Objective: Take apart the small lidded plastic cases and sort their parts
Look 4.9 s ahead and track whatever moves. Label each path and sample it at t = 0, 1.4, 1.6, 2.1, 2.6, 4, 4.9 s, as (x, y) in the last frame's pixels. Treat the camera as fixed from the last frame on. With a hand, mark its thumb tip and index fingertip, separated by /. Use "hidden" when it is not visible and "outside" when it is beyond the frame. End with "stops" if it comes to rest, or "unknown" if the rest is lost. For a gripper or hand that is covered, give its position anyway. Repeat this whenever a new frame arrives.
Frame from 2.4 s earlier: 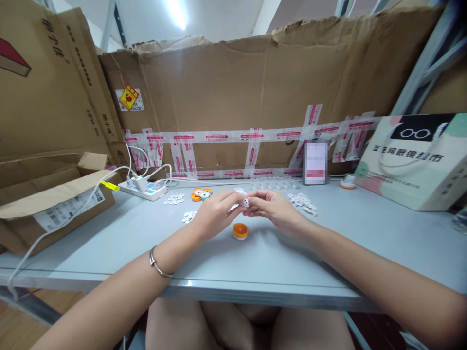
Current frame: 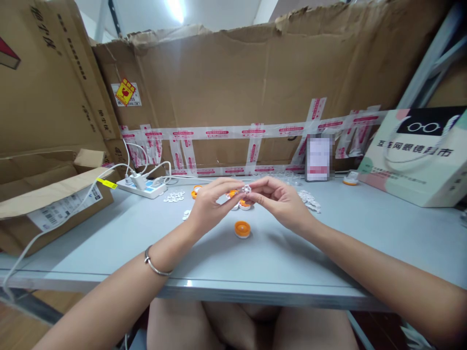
orange cap ring: (243, 228) (243, 228) (243, 228) (243, 228) (243, 228) (242, 227) (245, 200)
white lens basket holder: (245, 190) (247, 199) (248, 200) (241, 191) (250, 188) hidden hidden
white basket flap: (247, 189) (249, 200) (250, 200) (266, 193) hidden hidden hidden
left hand: (244, 195)/(247, 189) (246, 204)/(249, 202) (247, 203)/(250, 200) (240, 196)/(245, 192) (251, 191)/(254, 186) (245, 242)/(237, 228) (237, 242)/(242, 232)
right hand: (249, 195)/(247, 191) (248, 194)/(251, 199) (245, 199)/(248, 198) (268, 192)/(269, 193) (251, 190)/(253, 190) (244, 240)/(246, 229) (234, 206)/(232, 196)

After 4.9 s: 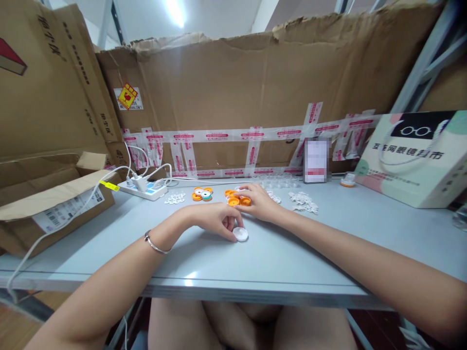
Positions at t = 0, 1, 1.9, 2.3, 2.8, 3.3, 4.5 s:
left hand: (237, 242)/(242, 233) (243, 239)/(238, 233) (186, 209)/(187, 212) (195, 208)/(191, 212) (246, 239)/(251, 238) (247, 240)/(245, 241) (213, 205)/(212, 209)
right hand: (235, 208)/(232, 198) (240, 250)/(248, 230) (239, 246)/(245, 231) (242, 249)/(243, 230) (245, 245)/(242, 232) stops

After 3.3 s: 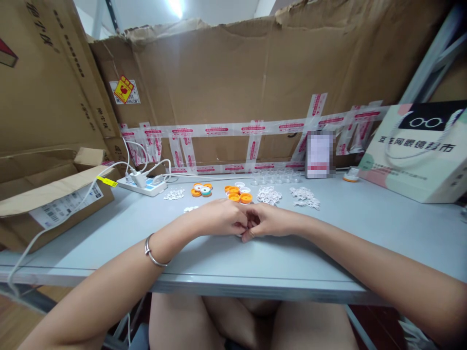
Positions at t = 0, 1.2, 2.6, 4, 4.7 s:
round white lid base: hidden (240, 230) hidden (239, 227) (241, 210)
left hand: (245, 236)/(244, 237) (211, 200)/(210, 204) (243, 227)/(242, 224) (162, 202)/(161, 205) (204, 191)/(202, 191)
right hand: (243, 243)/(241, 229) (243, 241)/(241, 227) (243, 236)/(245, 229) (242, 237)/(240, 226) (241, 220)/(241, 210)

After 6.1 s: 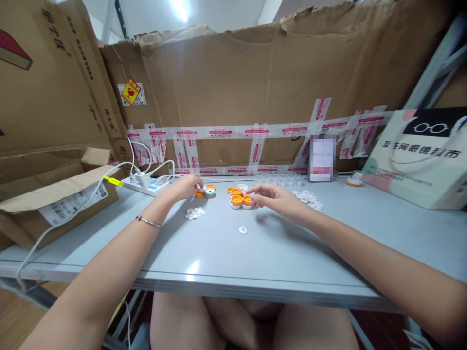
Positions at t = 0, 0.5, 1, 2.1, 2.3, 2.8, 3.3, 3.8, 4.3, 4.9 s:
small white gear: (243, 229) (244, 229) (244, 230) (192, 181) (187, 189) hidden hidden hidden hidden hidden
clear plastic case cup: (357, 177) (357, 177) hidden hidden hidden hidden (267, 174) (240, 214) stops
orange and white case lid: (355, 183) (355, 183) hidden hidden hidden hidden (264, 181) (237, 226) (242, 226) (242, 225)
white lens basket holder: hidden hidden hidden hidden hidden hidden (266, 176) (239, 216) stops
left hand: (199, 188)/(202, 189) (248, 231)/(250, 229) (244, 235)/(248, 235) (191, 182)/(193, 184) (185, 187)/(188, 188) (185, 191)/(187, 194) (220, 201)/(218, 195) (240, 245)/(233, 220) (249, 238)/(248, 224) (249, 239)/(250, 220)
right hand: (248, 197)/(246, 196) (358, 150)/(358, 144) (342, 182)/(364, 167) (336, 179)/(353, 168) (337, 179)/(350, 170) (347, 182)/(352, 173) (265, 176)/(265, 164) (234, 229)/(238, 210) (237, 219)/(244, 213) (238, 222)/(243, 213)

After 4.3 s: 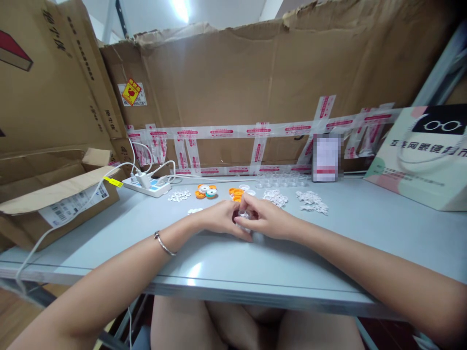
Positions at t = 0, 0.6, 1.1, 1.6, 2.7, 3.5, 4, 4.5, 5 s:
clear plastic case cup: (244, 217) (244, 216) (245, 211) (249, 171) hidden hidden hidden hidden hidden
white lens basket holder: (244, 218) (244, 218) (244, 219) (243, 218) (243, 219) (254, 199) (256, 191) (252, 189) (253, 194)
white basket flap: hidden hidden hidden hidden hidden (256, 199) (259, 190) (254, 188) (256, 194)
left hand: (251, 241)/(250, 226) (252, 242)/(253, 222) (253, 243)/(248, 222) (252, 245)/(242, 223) (250, 244)/(243, 223) (255, 243)/(243, 226) (253, 241)/(250, 216) (255, 196)/(256, 191) (251, 198)/(258, 194)
right hand: (239, 221)/(246, 214) (240, 224)/(245, 214) (247, 219)/(243, 212) (249, 172)/(248, 166) (238, 195)/(244, 196) (246, 207)/(249, 214) (252, 195)/(248, 185) (255, 192)/(262, 199) (258, 190)/(248, 190)

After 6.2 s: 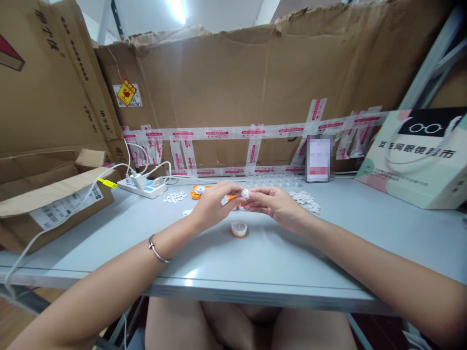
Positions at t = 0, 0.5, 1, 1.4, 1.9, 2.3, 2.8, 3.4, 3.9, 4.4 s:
white lens basket holder: (244, 194) (243, 196) (233, 189) (233, 191) (238, 194) (241, 193) (241, 196) (244, 200) (242, 195) (240, 192)
white basket flap: (246, 194) (246, 196) (267, 181) (267, 191) hidden hidden hidden hidden hidden hidden
white basket flap: hidden hidden hidden hidden (240, 194) (243, 193) (243, 196) (246, 201) (246, 196) (245, 195)
left hand: (242, 198)/(246, 194) (246, 205)/(245, 196) (236, 191)/(235, 192) (239, 194)/(241, 191) (237, 198)/(247, 189) (242, 199)/(251, 187) (243, 198)/(249, 194) (243, 201)/(245, 203) (242, 199)/(243, 193) (242, 196)/(241, 191)
right hand: (246, 195)/(241, 197) (244, 197)/(248, 200) (264, 178)/(265, 180) (267, 190)/(266, 191) (241, 201)/(242, 205) (243, 197)/(246, 204) (246, 194)/(237, 197) (246, 198)/(240, 199) (247, 194)/(244, 201) (246, 194)/(244, 197)

